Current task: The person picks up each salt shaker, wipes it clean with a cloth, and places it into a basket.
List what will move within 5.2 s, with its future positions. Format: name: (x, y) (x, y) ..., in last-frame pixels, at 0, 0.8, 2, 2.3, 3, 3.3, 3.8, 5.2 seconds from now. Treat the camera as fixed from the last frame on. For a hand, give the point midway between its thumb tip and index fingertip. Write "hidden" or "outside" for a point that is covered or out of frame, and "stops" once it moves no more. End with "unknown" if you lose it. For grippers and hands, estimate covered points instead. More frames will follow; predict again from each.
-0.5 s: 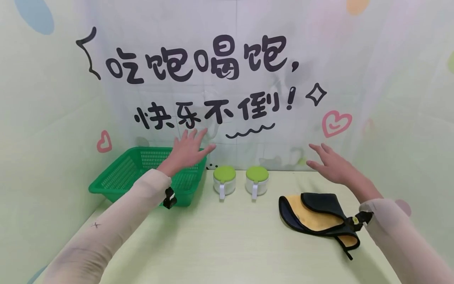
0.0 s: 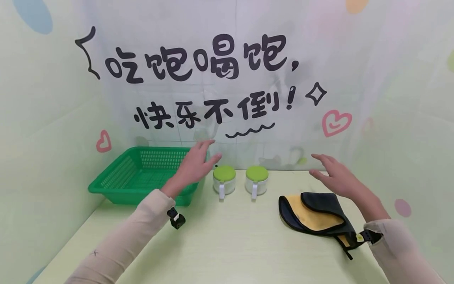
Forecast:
navy and yellow cloth: (316, 216) (316, 216) (316, 215) (317, 215) (318, 216) (318, 210) (312, 190) (308, 189)
left hand: (211, 147) (232, 167) (243, 176) (242, 175) (245, 181) (246, 184) (246, 183) (252, 190)
right hand: (303, 163) (317, 181) (326, 197) (324, 199) (320, 201) (318, 190) (311, 168) (305, 163)

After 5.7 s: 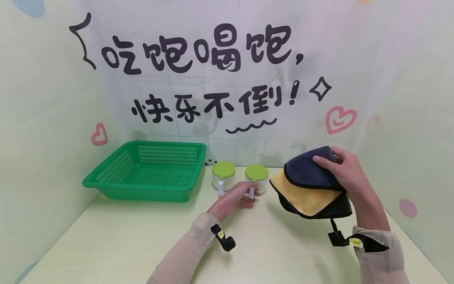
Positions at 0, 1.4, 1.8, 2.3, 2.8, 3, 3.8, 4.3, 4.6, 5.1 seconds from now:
clear salt shaker with green lid: (257, 179) (259, 162) (265, 161) (267, 159) (265, 158) (265, 160) stops
navy and yellow cloth: (310, 185) (294, 192) (290, 202) (287, 215) (286, 209) (287, 211) (291, 210) stops
left hand: (252, 187) (246, 169) (251, 170) (253, 170) (253, 170) (253, 170) (252, 170) stops
right hand: (310, 158) (286, 164) (271, 170) (260, 184) (264, 179) (264, 180) (268, 180) (268, 180) (266, 183) (268, 179)

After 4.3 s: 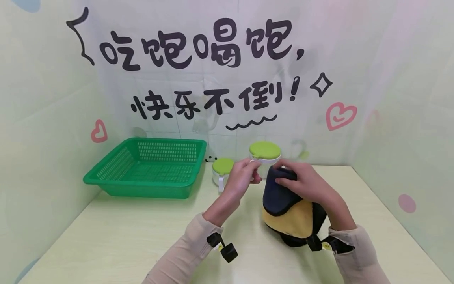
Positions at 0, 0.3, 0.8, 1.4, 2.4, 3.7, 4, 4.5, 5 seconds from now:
left hand: (251, 166) (251, 166) (249, 166) (248, 164) (246, 165) (243, 164) (243, 165) (242, 164) (240, 166)

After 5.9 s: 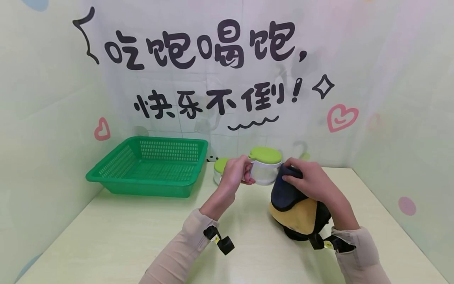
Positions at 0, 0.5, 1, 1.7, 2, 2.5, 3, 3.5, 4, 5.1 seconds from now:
clear salt shaker with green lid: (265, 165) (265, 165) (267, 165) (267, 166) (268, 167) (269, 167) (269, 170) (272, 170) (272, 168) (271, 173)

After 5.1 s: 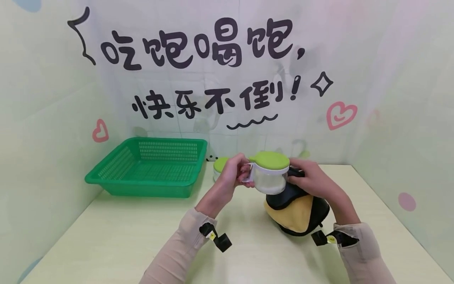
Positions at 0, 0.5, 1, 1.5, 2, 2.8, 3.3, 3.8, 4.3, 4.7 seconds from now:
clear salt shaker with green lid: (270, 172) (271, 173) (272, 174) (273, 179) (274, 178) (278, 186) (276, 184) (277, 185) (279, 192) (275, 186)
navy and yellow cloth: (297, 204) (297, 203) (298, 211) (296, 204) (299, 215) (297, 209) (301, 215) (299, 209) (294, 217) (294, 215)
left hand: (238, 168) (239, 168) (239, 167) (240, 170) (240, 169) (245, 174) (244, 173) (244, 174) (245, 174) (242, 172)
right hand: (276, 173) (278, 171) (275, 180) (277, 171) (277, 184) (277, 174) (280, 183) (278, 176) (269, 182) (273, 179)

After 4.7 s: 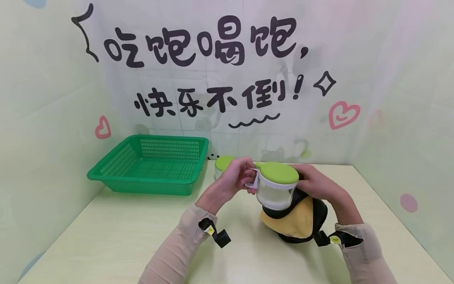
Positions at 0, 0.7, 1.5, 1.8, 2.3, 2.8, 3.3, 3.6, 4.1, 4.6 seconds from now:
clear salt shaker with green lid: (277, 185) (267, 170) (265, 166) (264, 164) (263, 163) (265, 163) (265, 162) (266, 162) (267, 159) (269, 159)
navy and yellow cloth: (296, 214) (302, 200) (304, 200) (303, 202) (295, 205) (301, 201) (294, 204) (296, 203) (287, 208) (283, 210)
left hand: (244, 170) (234, 163) (234, 163) (234, 162) (237, 162) (241, 164) (243, 163) (245, 164) (248, 166) (250, 166)
right hand: (275, 178) (283, 169) (281, 168) (279, 170) (272, 172) (275, 171) (274, 170) (273, 172) (265, 174) (259, 176)

